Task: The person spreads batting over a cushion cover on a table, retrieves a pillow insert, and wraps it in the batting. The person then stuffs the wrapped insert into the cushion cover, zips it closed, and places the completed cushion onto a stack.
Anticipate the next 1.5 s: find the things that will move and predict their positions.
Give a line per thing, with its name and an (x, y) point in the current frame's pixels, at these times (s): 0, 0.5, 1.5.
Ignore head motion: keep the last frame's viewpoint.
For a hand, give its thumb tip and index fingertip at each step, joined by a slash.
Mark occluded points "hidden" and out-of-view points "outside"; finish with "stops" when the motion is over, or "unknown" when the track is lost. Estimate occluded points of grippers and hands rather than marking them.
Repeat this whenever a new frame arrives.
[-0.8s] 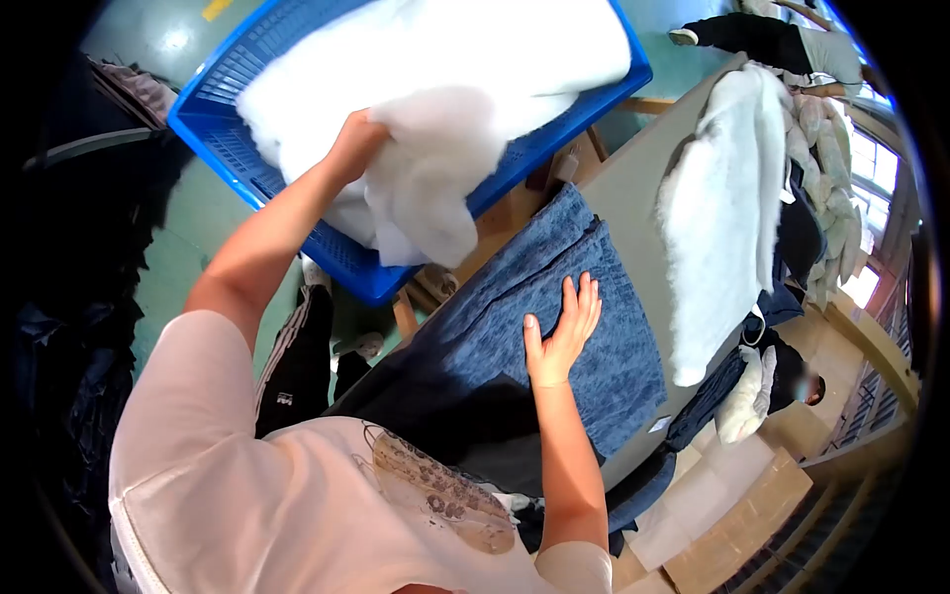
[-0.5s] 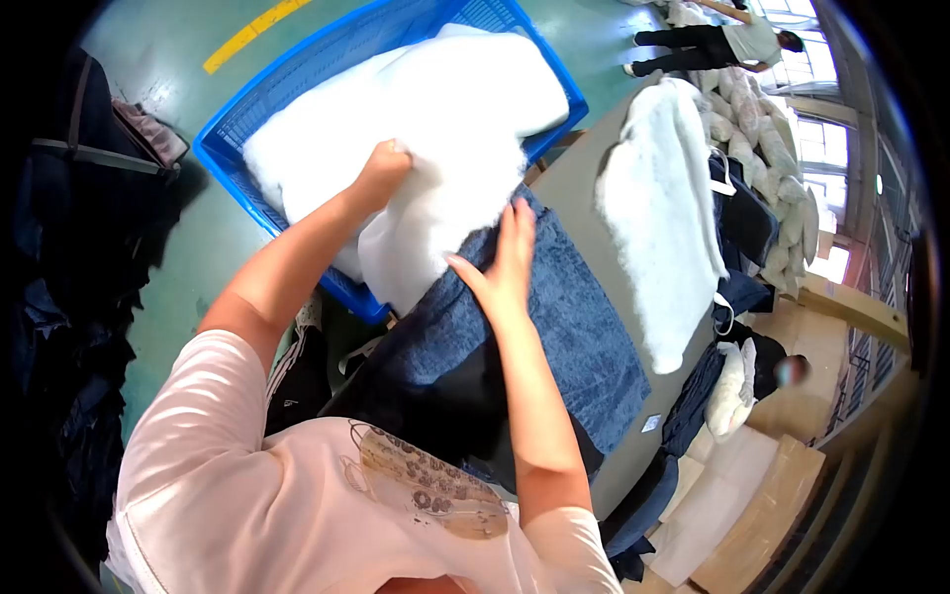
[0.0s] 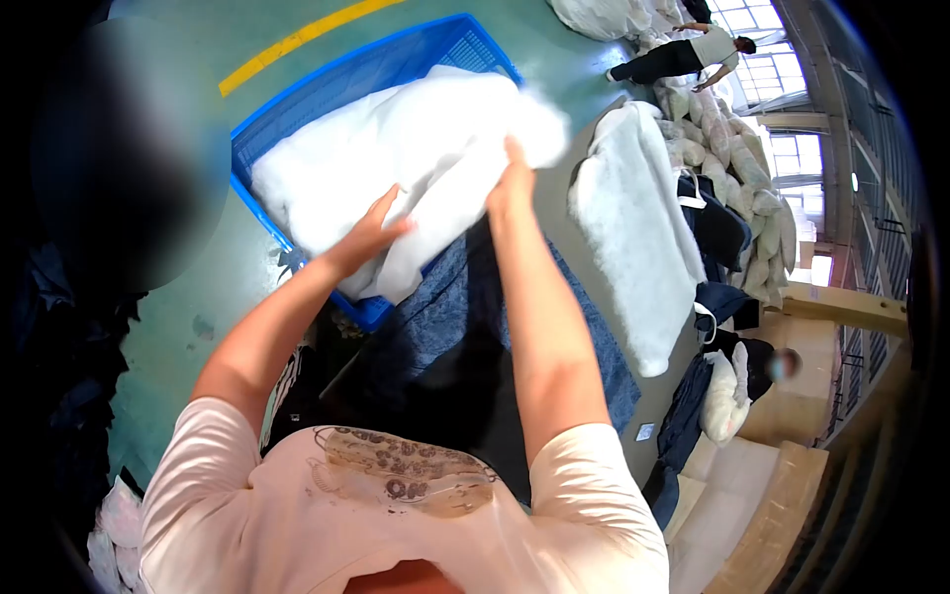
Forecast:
white batting sheet: (453, 190) (687, 205) (610, 285)
left hand: (420, 233)/(402, 192) (552, 257)/(540, 166) (563, 127)/(562, 122)
right hand: (510, 137)/(501, 128) (886, 243)/(878, 225) (660, 414)/(656, 396)

